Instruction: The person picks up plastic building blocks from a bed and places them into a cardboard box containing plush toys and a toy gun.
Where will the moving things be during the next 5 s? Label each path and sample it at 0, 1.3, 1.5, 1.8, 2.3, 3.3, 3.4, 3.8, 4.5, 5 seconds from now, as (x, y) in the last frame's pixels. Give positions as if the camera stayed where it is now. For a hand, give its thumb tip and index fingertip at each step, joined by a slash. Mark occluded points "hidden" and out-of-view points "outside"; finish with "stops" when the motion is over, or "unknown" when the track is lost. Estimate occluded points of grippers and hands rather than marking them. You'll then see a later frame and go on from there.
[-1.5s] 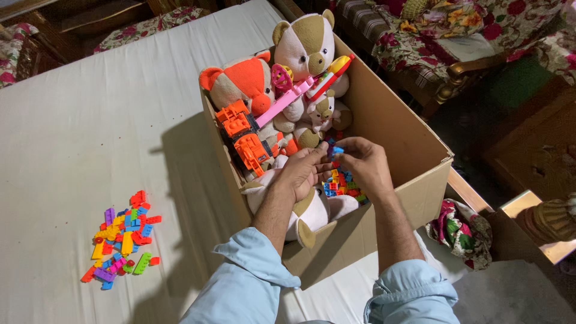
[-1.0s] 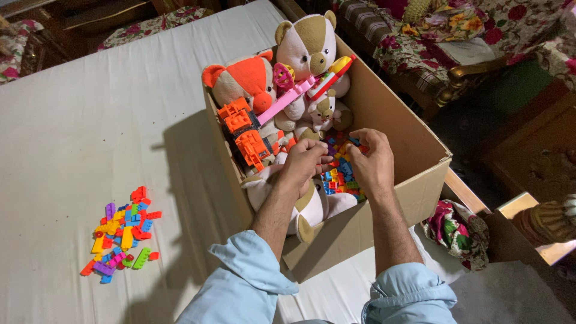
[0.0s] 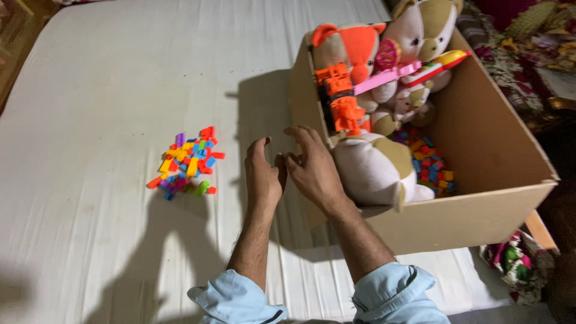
bunch of multicolored blocks: (171, 185) (184, 195) (185, 194) (188, 195) (195, 194) (185, 178) (186, 172) (234, 139) (417, 123) (441, 125)
long green block: (202, 188) (217, 198) (216, 196) (213, 199) (216, 191) (226, 164) (234, 156) (298, 134) (486, 128) (459, 179)
purple block: (168, 188) (183, 196) (182, 196) (185, 199) (186, 197) (191, 190) (192, 185) (240, 162) (429, 150) (444, 141)
pink block: hidden hidden hidden hidden hidden (177, 176) (177, 170) (225, 139) (414, 118) (441, 117)
left hand: (280, 155)/(266, 138) (189, 201)/(170, 188) (186, 192)/(161, 182) (182, 187)/(161, 186) (200, 190)/(197, 195) (165, 175)/(180, 161) (162, 168)/(180, 152) (209, 136)/(228, 126) (406, 108)/(422, 105) (438, 106)/(444, 114)
right hand: (291, 157)/(287, 128) (216, 205)/(222, 185) (209, 206)/(220, 187) (198, 205)/(208, 193) (203, 188)/(202, 191) (224, 159)/(215, 150) (233, 155)/(223, 140) (306, 128)/(286, 123) (487, 127)/(480, 125) (492, 143)/(496, 134)

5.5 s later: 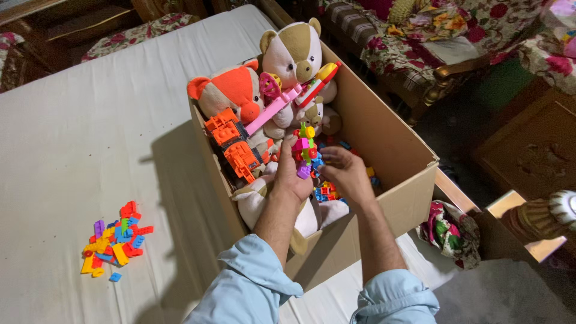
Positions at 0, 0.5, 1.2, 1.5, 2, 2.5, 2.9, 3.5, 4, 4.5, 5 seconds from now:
bunch of multicolored blocks: (306, 151) (305, 151) (297, 145) (299, 146) (316, 153) (319, 160) (331, 159) (330, 160) (330, 161) (327, 159) (315, 164)
purple block: (303, 170) (301, 173) (323, 165) (347, 161) (375, 183) hidden hidden hidden hidden hidden hidden
pink block: (301, 145) (301, 146) (292, 143) (294, 144) (312, 157) (330, 153) (343, 146) (345, 147) (361, 141) hidden hidden
left hand: (293, 136)/(304, 136) (293, 139)/(307, 142) (282, 143)/(295, 139) (284, 142)/(296, 140) (300, 143)/(306, 142) (296, 148)/(307, 147) (319, 147)/(321, 154) (320, 151)/(319, 146) (320, 154)/(319, 152) (316, 152)/(315, 151) (307, 149)/(313, 151)
right hand: (321, 168)/(320, 152) (337, 157)/(364, 138) (336, 166)/(338, 162) (340, 157)/(355, 145) (313, 168)/(324, 137) (345, 151)/(336, 144) (357, 143)/(348, 147) (356, 146)/(347, 142) (361, 141)/(358, 140) (349, 147)/(344, 139) (353, 154)/(367, 144)

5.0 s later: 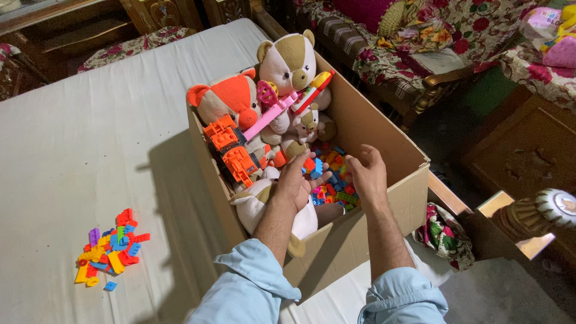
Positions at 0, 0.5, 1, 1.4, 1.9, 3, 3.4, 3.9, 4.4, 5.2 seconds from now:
orange-red block: (309, 165) (313, 160) (315, 166) (333, 157) hidden hidden hidden hidden hidden hidden
left hand: (306, 152)/(312, 155) (305, 153)/(310, 155) (309, 152)/(313, 157) (305, 155)/(313, 157) (314, 165)/(315, 159) (318, 170)/(323, 163) (316, 167)/(321, 157) (301, 157)/(303, 149) (275, 166)/(273, 158) (128, 267)/(126, 255)
right hand: (351, 157)/(364, 148) (323, 172)/(325, 158) (326, 164)/(331, 147) (340, 159)/(336, 152) (339, 161)/(339, 150) (341, 158)/(343, 148) (323, 172)/(322, 163) (346, 158)/(346, 150) (303, 164)/(302, 157) (141, 276)/(144, 254)

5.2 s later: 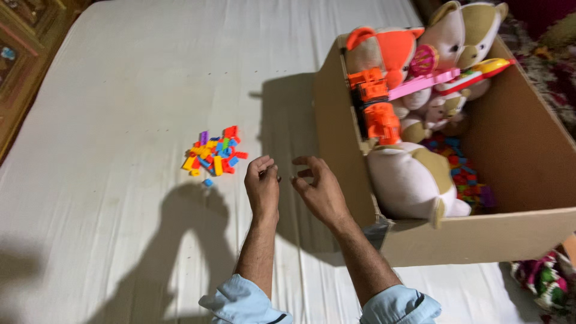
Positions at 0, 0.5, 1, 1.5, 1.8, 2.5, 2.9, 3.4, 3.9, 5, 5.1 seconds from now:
bunch of blue, red and yellow blocks: (222, 165) (222, 165) (222, 165) (228, 171) (226, 177) (233, 192) (228, 190) (227, 200) (240, 197) (429, 137) (446, 131)
small clump of red and blue blocks: hidden hidden hidden hidden hidden hidden hidden (245, 188) (260, 180) (501, 154) (516, 159)
left hand: (271, 167)/(269, 158) (216, 194)/(211, 184) (220, 194)/(204, 187) (222, 195)/(201, 178) (228, 196)/(212, 178) (238, 204)/(234, 186) (220, 188)/(226, 187) (212, 192)/(224, 187) (218, 190)/(233, 179) (400, 117)/(418, 115) (417, 112)/(435, 111)
right hand: (294, 178)/(297, 162) (239, 202)/(247, 183) (245, 193)/(246, 167) (239, 189)/(232, 159) (236, 185)/(226, 164) (238, 200)/(241, 191) (234, 200)/(234, 188) (231, 196)/(239, 173) (254, 184)/(260, 171) (517, 143)/(515, 124) (534, 149)/(536, 133)

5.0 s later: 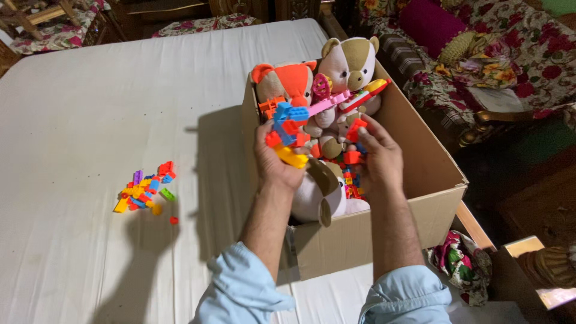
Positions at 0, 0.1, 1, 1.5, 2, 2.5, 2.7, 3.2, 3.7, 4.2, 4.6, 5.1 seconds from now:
bunch of blue, red and yellow blocks: (289, 132) (305, 127) (347, 142) (345, 142) (343, 144) (344, 148) (347, 146) (351, 147) (351, 149) stops
small clump of red and blue blocks: (356, 140) (369, 143) (385, 161) (384, 158) (390, 164) hidden hidden hidden hidden hidden hidden hidden
joined blue and red blocks: hidden hidden hidden hidden hidden hidden hidden (372, 138) (368, 146) (381, 142) (394, 148) (391, 142)
left hand: (269, 120)/(286, 117) (286, 115)/(301, 113) (334, 128)/(345, 131) (332, 127)/(342, 130) (332, 130)/(339, 134) (334, 133)/(342, 136) (337, 133)/(343, 136) (339, 133)/(351, 137) (342, 137)/(350, 138) stops
right hand: (361, 129)/(361, 116) (376, 132)/(378, 120) (392, 147)/(394, 141) (393, 156)/(397, 141) (403, 149)/(403, 147) (375, 145)/(377, 133) (353, 151)/(359, 130) (380, 141)/(376, 131) (365, 146)/(368, 141) (386, 141)/(381, 136) (400, 144)/(399, 143) (387, 144)/(393, 132)

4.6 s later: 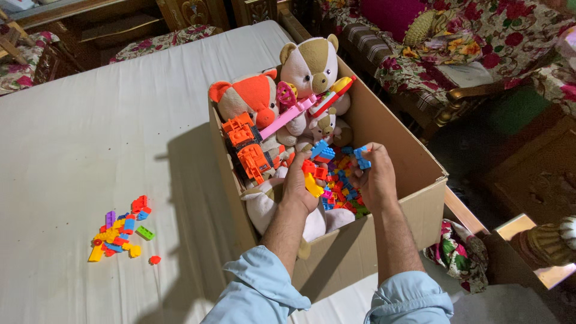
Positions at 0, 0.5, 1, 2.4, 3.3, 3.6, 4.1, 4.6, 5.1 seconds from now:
bunch of blue, red and yellow blocks: (316, 167) (317, 168) (316, 168) (317, 169) (325, 182) (327, 182) (321, 186) (324, 190) (325, 191)
joined blue and red blocks: (362, 157) (357, 152) (364, 159) (361, 174) hidden hidden hidden hidden hidden
long blue block: (323, 151) (323, 151) (323, 151) (325, 152) (338, 162) (364, 158) hidden hidden hidden
joined blue and orange blocks: hidden hidden hidden hidden (339, 174) (341, 170) (346, 160) (340, 165) (340, 167)
left hand: (306, 151)/(313, 153) (308, 151)/(315, 154) (308, 151)/(316, 155) (308, 153)/(315, 156) (329, 159)/(330, 165) (327, 160)/(330, 165) (322, 159)/(324, 166) (332, 164)/(332, 166) (333, 164)/(334, 164)
right hand: (367, 152)/(366, 152) (354, 155)/(358, 141) (368, 159)/(363, 150) (366, 153)/(363, 157) (344, 163)/(341, 151) (366, 159)/(374, 143) (351, 163)/(350, 156) (348, 167)/(345, 166) (346, 168)/(342, 163)

